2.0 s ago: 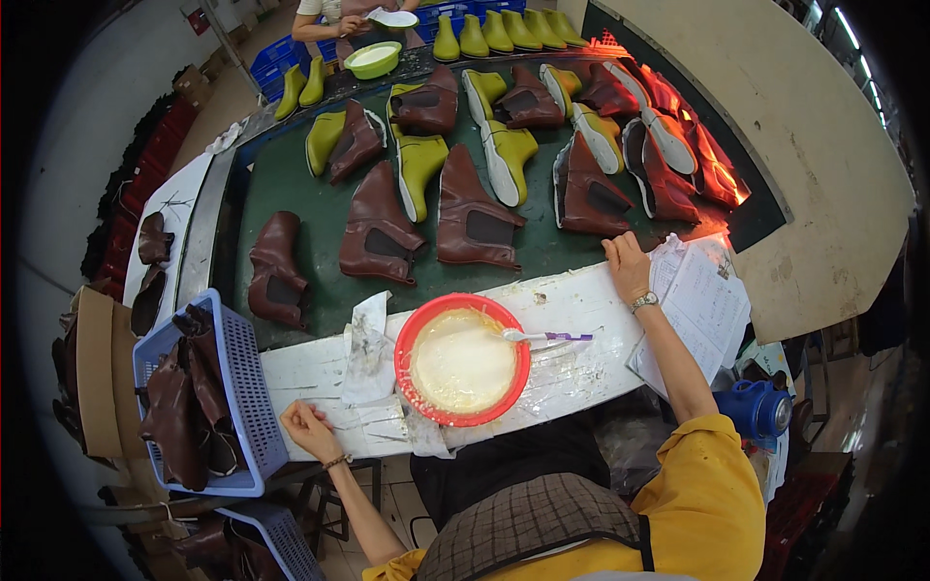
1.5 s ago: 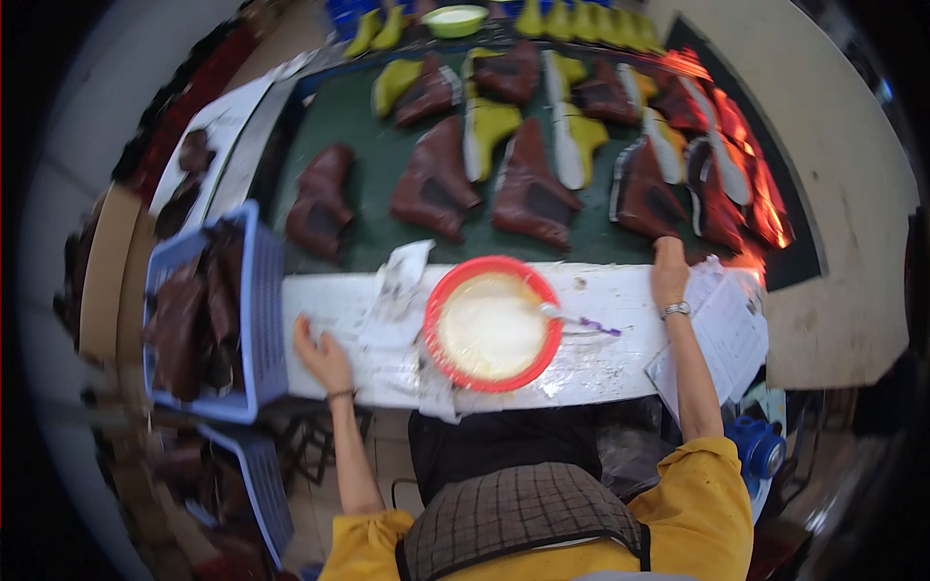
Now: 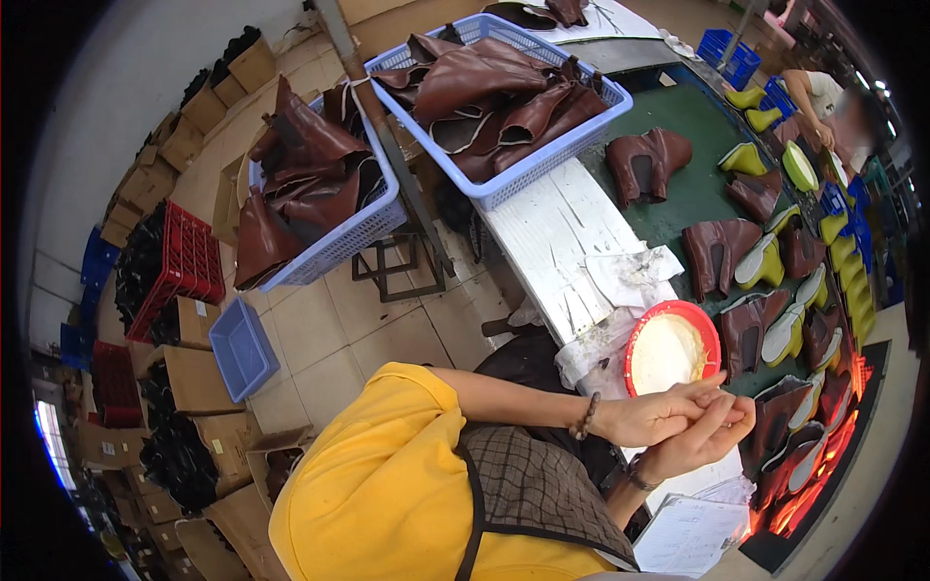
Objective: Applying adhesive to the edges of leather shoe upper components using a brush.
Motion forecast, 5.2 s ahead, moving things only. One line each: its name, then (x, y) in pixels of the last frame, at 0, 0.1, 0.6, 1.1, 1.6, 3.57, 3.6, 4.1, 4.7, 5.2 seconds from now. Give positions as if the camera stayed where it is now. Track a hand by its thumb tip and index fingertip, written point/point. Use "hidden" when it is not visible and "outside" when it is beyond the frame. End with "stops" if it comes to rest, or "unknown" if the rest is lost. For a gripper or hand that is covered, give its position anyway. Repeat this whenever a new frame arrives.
white and purple toothbrush: (691, 421) (691, 421) (691, 421) (713, 408) (679, 399) (682, 418) (683, 413) (698, 369) (678, 380) (687, 402)
brown leather boot upper: (283, 229) (283, 229) (274, 217) (591, 210) (632, 252) (625, 279) (632, 280) (624, 371) (677, 324) (640, 268)
left hand: (694, 440)/(735, 419) (672, 438)/(704, 421) (230, 221)/(217, 206) (487, 165)/(493, 159) (559, 236)/(540, 164) (620, 226)/(622, 215) (623, 227)/(627, 214) (647, 337)/(654, 324) (669, 253)/(676, 226) (588, 304)/(608, 212)
right hand: (732, 400)/(739, 385) (729, 392)/(730, 382) (717, 428)/(733, 421) (700, 429)/(710, 421) (684, 410)/(690, 411) (687, 429)/(691, 427) (685, 430)/(689, 428) (710, 387)/(722, 377) (684, 397)/(695, 387) (691, 414)/(696, 414)

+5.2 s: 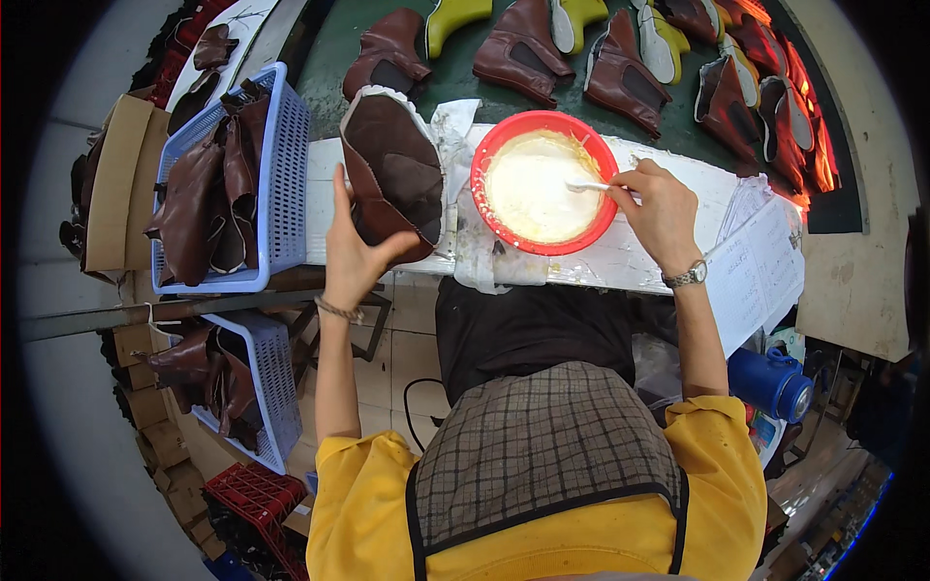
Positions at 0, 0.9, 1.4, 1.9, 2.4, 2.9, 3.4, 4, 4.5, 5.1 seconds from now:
white and purple toothbrush: (599, 187) (549, 137) (564, 123) (585, 184) (583, 195) (548, 257) (584, 185) (570, 171) (524, 142) (589, 184)
brown leather boot upper: (392, 177) (396, 194) (424, 216) (381, 167) (369, 168) (359, 138) (387, 198) (392, 242) (488, 280) (401, 222)
left hand: (417, 238)/(342, 166) (408, 304)/(389, 269) (415, 327)/(407, 277) (400, 309)/(407, 284) (392, 269)/(382, 237) (410, 219)/(360, 184) (343, 279)/(271, 165) (352, 255)/(322, 180) (392, 274)/(361, 201) (322, 270)/(320, 204)
right hand: (614, 192)/(619, 185) (570, 150)/(568, 131) (590, 136)/(588, 124) (598, 188)/(600, 170) (591, 205)/(595, 185) (563, 263)/(565, 240) (597, 188)/(603, 185) (589, 177)/(586, 162) (554, 145)/(544, 123) (600, 194)/(597, 178)

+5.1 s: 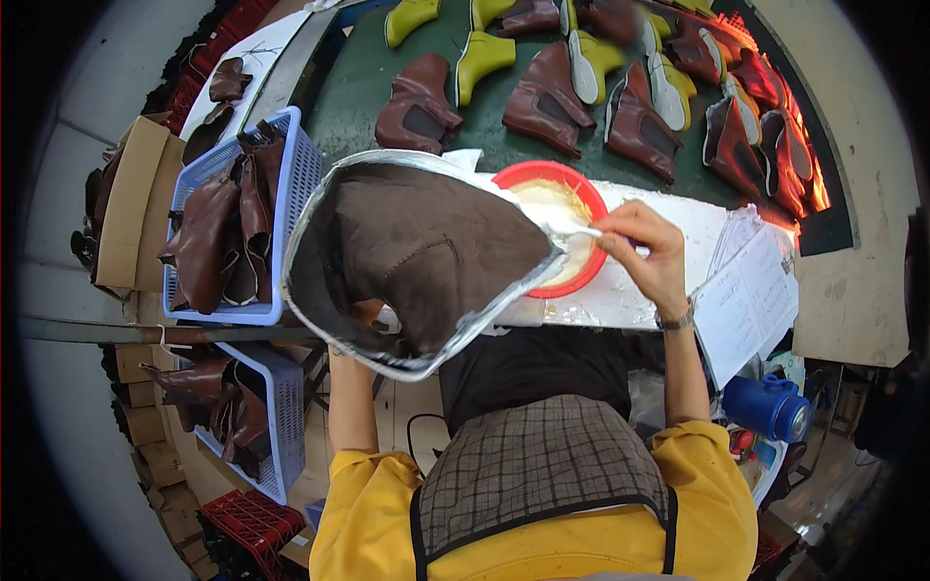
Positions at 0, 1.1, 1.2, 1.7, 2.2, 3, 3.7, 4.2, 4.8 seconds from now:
white and purple toothbrush: (589, 231) (656, 191) (653, 190) (646, 184) (604, 211) (561, 220) (585, 232) (601, 227) (573, 194)
brown leather boot upper: (414, 261) (442, 33) stops
brown leather boot upper: (203, 240) (203, 240) (203, 240) (198, 163) (391, 246) (445, 312) (431, 233) (417, 240) (477, 233)
left hand: (340, 302)/(339, 240) (405, 50)/(403, 16) (320, 81)/(313, 48) (178, 228)/(174, 200) (360, 244)/(371, 232) (443, 275)/(453, 249) (419, 203)/(407, 175) (415, 302)/(391, 233) (455, 315)/(434, 259)
right hand: (599, 240)/(596, 226) (653, 209)/(646, 205) (651, 206)/(644, 202) (642, 203)/(636, 200) (617, 218)/(620, 210) (584, 225)/(579, 209) (601, 238)/(601, 229) (616, 238)/(620, 233) (589, 207)/(591, 194)

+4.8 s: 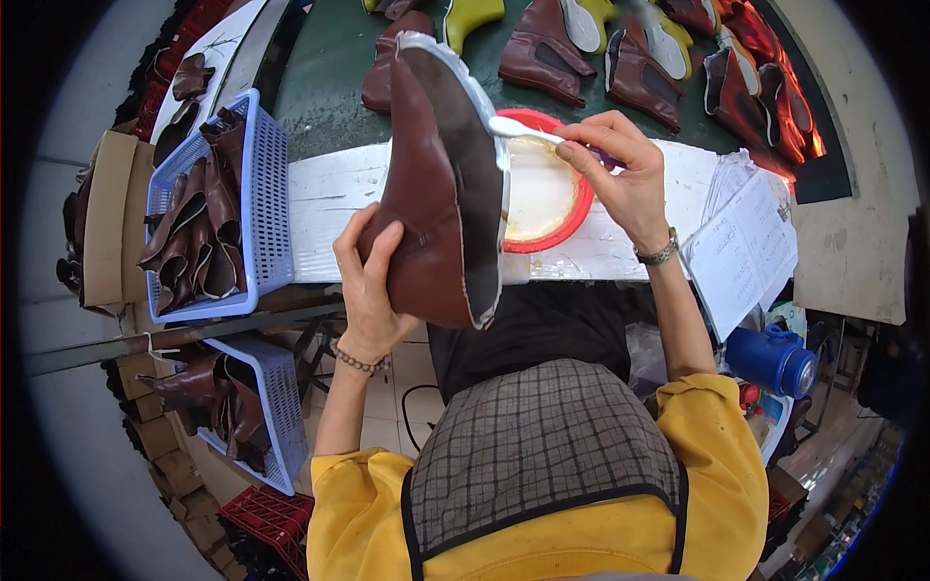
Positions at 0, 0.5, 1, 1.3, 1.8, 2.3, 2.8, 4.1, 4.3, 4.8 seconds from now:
white and purple toothbrush: (546, 138) (543, 222) (566, 174) (570, 159) (564, 182) (547, 173) (520, 178) (635, 134) (633, 135) (580, 140)
brown leather boot upper: (443, 189) (413, 145) (388, 153) (417, 234) (431, 252) (485, 270) (486, 278) (339, 79) stops
left hand: (431, 279)/(398, 221) (423, 215)/(353, 155) (367, 235)/(343, 189) (353, 294)/(364, 273) (356, 312)/(367, 249) (390, 318)/(418, 273) (392, 319)/(411, 291) (326, 127)/(328, 122) (250, 192)/(250, 176) (228, 126)/(222, 139)
right hand: (565, 151)/(567, 136) (563, 227)/(560, 204) (587, 182)/(588, 178) (595, 166)/(590, 151) (587, 187)/(585, 173) (573, 170)/(570, 155) (549, 172)/(541, 153) (640, 156)/(634, 148) (640, 153)/(635, 141) (598, 152)/(586, 159)

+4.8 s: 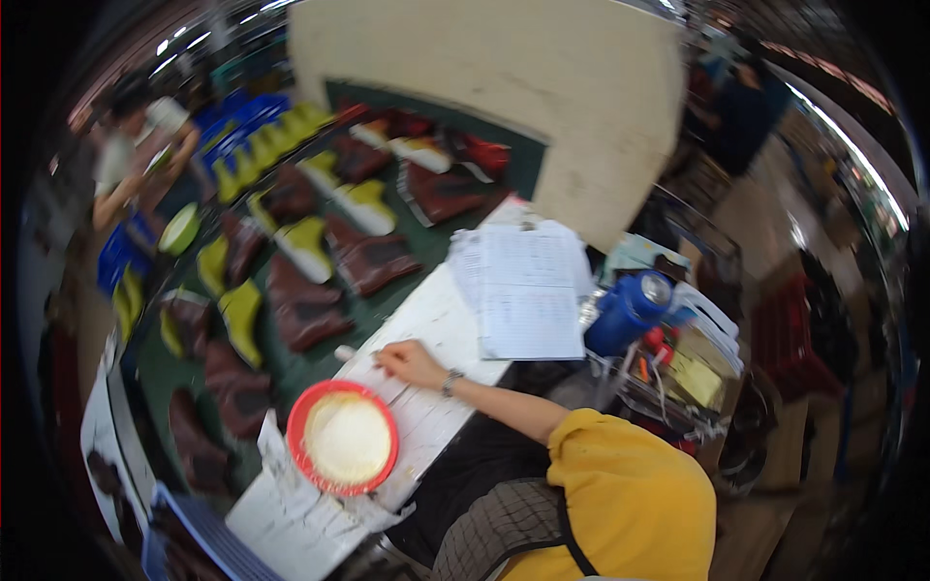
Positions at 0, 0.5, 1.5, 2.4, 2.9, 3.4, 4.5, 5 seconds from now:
white and purple toothbrush: (363, 357) (368, 346) (375, 398) (350, 434) (334, 405) (360, 392) (367, 406) (388, 374)
brown leather boot upper: hidden hidden (278, 506) (314, 513) (315, 516) (296, 494) (301, 499) (275, 506)
left hand: (160, 507)/(164, 517) outside (262, 503)/(239, 493) (286, 515)/(268, 504) (292, 514)/(268, 488) (345, 542)/(271, 514) (339, 560)/(272, 523) (317, 551)/(266, 537)
right hand: (380, 354)/(380, 364) (382, 345)/(381, 357) (387, 392)/(384, 386) (362, 433)/(351, 426) (349, 399)/(339, 392) (374, 386)/(367, 377) (379, 396)/(371, 391) (398, 376)/(392, 370)

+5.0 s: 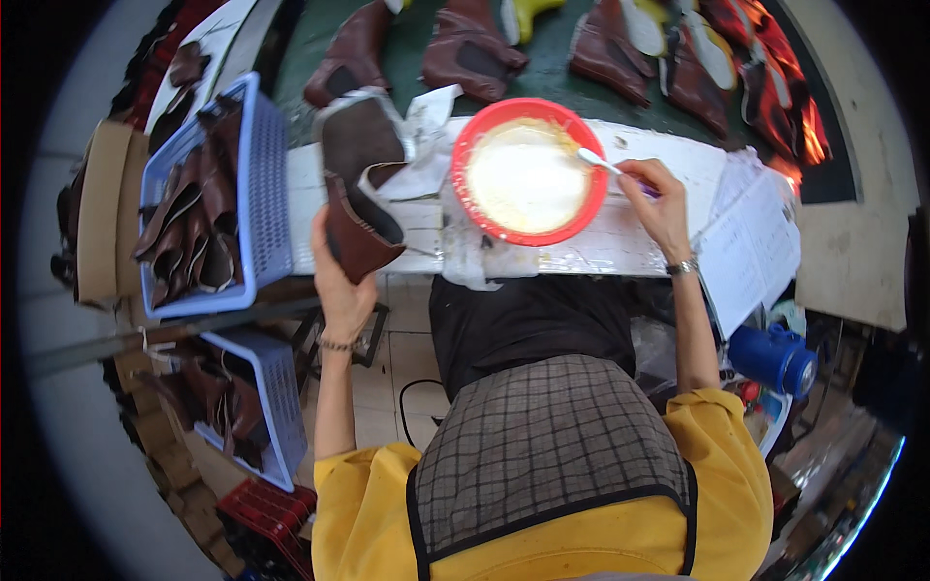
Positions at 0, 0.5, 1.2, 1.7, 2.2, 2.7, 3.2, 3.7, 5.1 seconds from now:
white and purple toothbrush: (610, 167) (564, 177) (557, 188) (579, 157) (566, 162) (546, 165) (575, 178) (575, 170) (529, 142)
brown leather boot upper: (360, 182) (425, 129) (441, 131) (410, 155) (410, 219) (500, 265) (468, 285) (446, 247) (514, 291)
left hand: (362, 257)/(326, 206) (417, 250)/(404, 198) (442, 235)/(382, 166) (362, 240)/(335, 179) (349, 279)/(340, 223) (410, 310)/(441, 243) (387, 319)/(389, 245) (368, 298)/(376, 235) (424, 333)/(464, 303)
right hand: (618, 178)/(617, 169) (592, 188)/(589, 170) (583, 197)/(587, 175) (603, 159)/(600, 156) (587, 170)/(583, 149) (573, 165)/(564, 144) (589, 184)/(584, 161) (589, 167)/(588, 162) (562, 138)/(552, 120)

